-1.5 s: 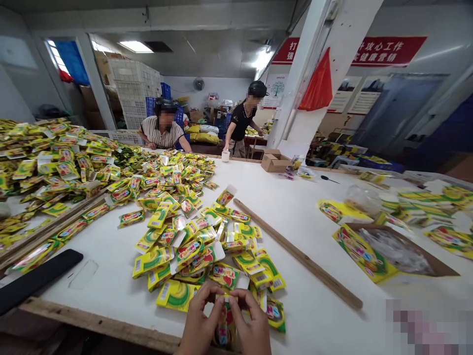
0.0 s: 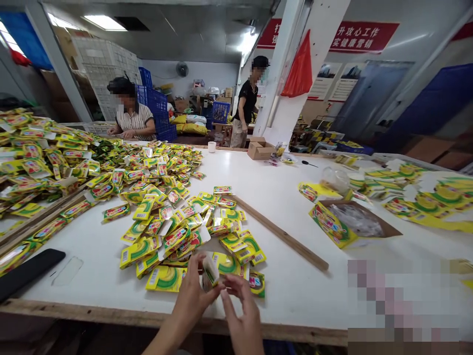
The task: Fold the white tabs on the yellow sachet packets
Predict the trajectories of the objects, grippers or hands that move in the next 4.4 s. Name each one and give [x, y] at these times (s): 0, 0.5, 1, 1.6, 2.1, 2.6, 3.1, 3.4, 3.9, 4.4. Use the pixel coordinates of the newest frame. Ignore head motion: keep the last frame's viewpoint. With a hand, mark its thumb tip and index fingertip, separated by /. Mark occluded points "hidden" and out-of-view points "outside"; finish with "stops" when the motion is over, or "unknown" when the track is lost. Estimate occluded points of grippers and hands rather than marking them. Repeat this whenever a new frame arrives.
yellow sachet packet: [210, 273] [213, 294] [211, 294] [211, 295] [211, 296] [209, 295] hidden hidden hidden hidden
yellow sachet packet: [175, 240] [175, 240] [175, 240] [175, 240] [175, 240] [175, 240] [175, 240] [185, 260] [208, 289] [212, 295]
left hand: [217, 282]/[207, 256] [209, 285]/[206, 267] [208, 282]/[210, 274] [210, 279]/[211, 278] [211, 272]/[212, 272] [208, 281]/[215, 280] [166, 254]/[166, 253] [162, 265]/[168, 263] [199, 275]/[205, 277] [205, 285]/[208, 270]
right hand: [228, 292]/[228, 280] [227, 280]/[223, 275] [222, 276]/[220, 274] [219, 279]/[218, 278] [218, 274]/[218, 272] [216, 281]/[216, 277] unknown

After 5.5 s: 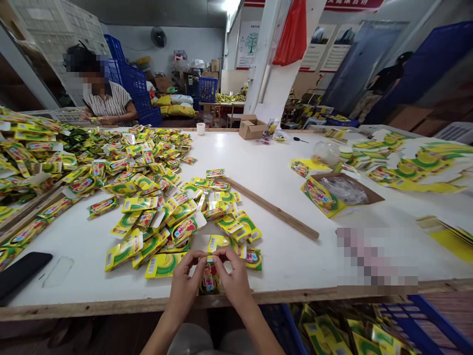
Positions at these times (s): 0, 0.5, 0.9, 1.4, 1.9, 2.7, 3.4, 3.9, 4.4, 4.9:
yellow sachet packet: [209, 275] [229, 279] hidden hidden hidden hidden hidden hidden hidden hidden
yellow sachet packet: [187, 228] [187, 228] [191, 224] [208, 274] [202, 275] [207, 285] [203, 277] [223, 278] hidden hidden
yellow sachet packet: [166, 265] [166, 265] [166, 265] [166, 265] [166, 265] [166, 265] [166, 265] [166, 265] [176, 263] [201, 279]
left hand: [205, 259]/[207, 256] [200, 259]/[204, 249] [194, 233]/[188, 212] [204, 268]/[202, 256] [198, 258]/[201, 255] [197, 284]/[201, 280] [200, 260]/[202, 259] [192, 273]/[195, 256] [177, 261]/[179, 247] [195, 267]/[197, 259]
right hand: [215, 256]/[213, 257] [242, 272]/[238, 270] unknown

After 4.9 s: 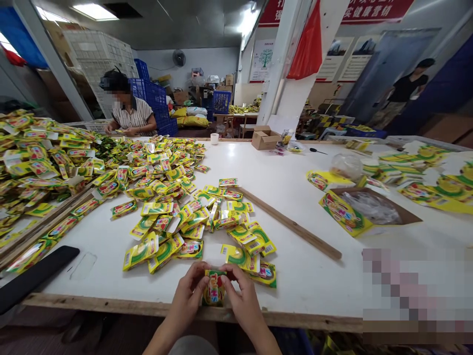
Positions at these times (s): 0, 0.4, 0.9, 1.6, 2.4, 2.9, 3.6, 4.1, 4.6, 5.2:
yellow sachet packet: [140, 253] [140, 253] [140, 253] [140, 253] [140, 253] [146, 249] [207, 276] [215, 284] stops
left hand: [208, 275]/[209, 268] [208, 268]/[210, 264] [210, 265]/[212, 264] [209, 263]/[211, 263] [208, 266]/[213, 268] [143, 260]/[146, 245] [204, 275]/[195, 254] [213, 272]/[217, 266] [214, 264]/[212, 252] [214, 264]/[216, 262]
right hand: [223, 274]/[220, 269] [220, 267]/[217, 263] [218, 263]/[216, 265] [217, 264]/[217, 264] [216, 271]/[214, 267] unknown

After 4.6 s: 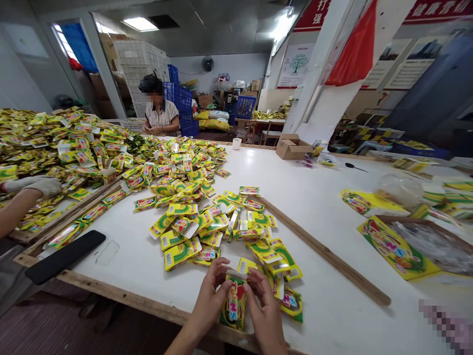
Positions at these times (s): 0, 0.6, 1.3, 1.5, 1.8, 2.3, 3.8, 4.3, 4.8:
yellow sachet packet: [183, 252] [183, 252] [183, 252] [183, 252] [183, 252] [183, 252] [183, 252] [185, 253] [210, 281]
left hand: [234, 280]/[232, 266] [234, 280]/[236, 278] [235, 279]/[236, 279] [235, 282]/[236, 281] [235, 284]/[237, 283] [234, 285]/[238, 282] [207, 279]/[211, 269] [182, 264]/[183, 245] [200, 280]/[197, 265]
right hand: [247, 285]/[247, 271] [243, 285]/[240, 284] [244, 282]/[242, 283] [244, 285]/[241, 284] [245, 288]/[241, 285] [237, 294]/[238, 283] unknown

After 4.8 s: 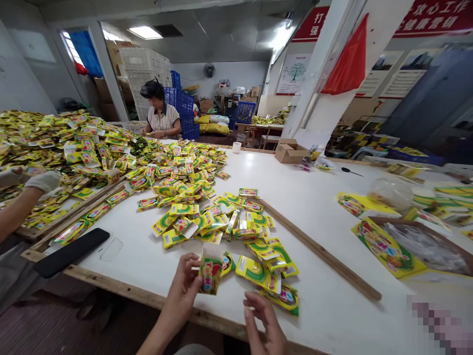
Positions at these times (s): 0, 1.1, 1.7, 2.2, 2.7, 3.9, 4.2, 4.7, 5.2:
yellow sachet packet: [211, 273] [238, 299] [238, 298] [239, 298] [239, 298] [239, 297] [239, 297] [241, 299] [244, 301]
left hand: [201, 272]/[198, 260] [237, 277]/[240, 281] [237, 274]/[241, 279] [237, 280]/[240, 278] [238, 278]/[239, 278] [239, 278]/[238, 280] [238, 280]/[239, 279] [238, 284]/[240, 278] [237, 292]/[244, 283]
right hand: [250, 308]/[249, 297] [246, 282]/[241, 280] [245, 277]/[242, 280] [245, 277]/[244, 284] [245, 278]/[243, 280] [246, 279]/[243, 283] [249, 283]/[244, 279] [253, 281]/[255, 291] [250, 279]/[252, 291]

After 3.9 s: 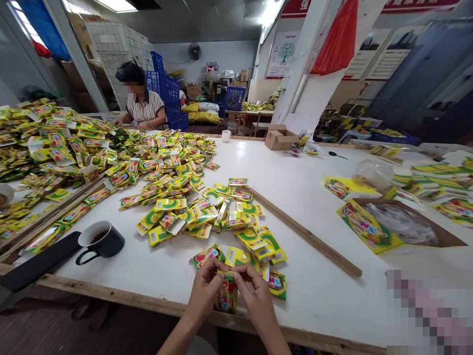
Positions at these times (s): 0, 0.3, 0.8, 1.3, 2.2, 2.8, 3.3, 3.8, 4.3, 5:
left hand: [227, 272]/[226, 274] [225, 274]/[227, 272] [226, 277]/[228, 270] [225, 285]/[233, 276] [228, 278]/[232, 281] [227, 278]/[231, 281] [228, 279]/[232, 281] [231, 278]/[237, 275] stops
right hand: [234, 272]/[231, 275] [236, 275]/[232, 272] [241, 273]/[243, 282] [237, 271]/[240, 283] [237, 273]/[235, 275] [238, 269]/[240, 278] [237, 269]/[241, 280] [236, 269]/[242, 277] [238, 273]/[239, 275] [235, 280]/[236, 280]

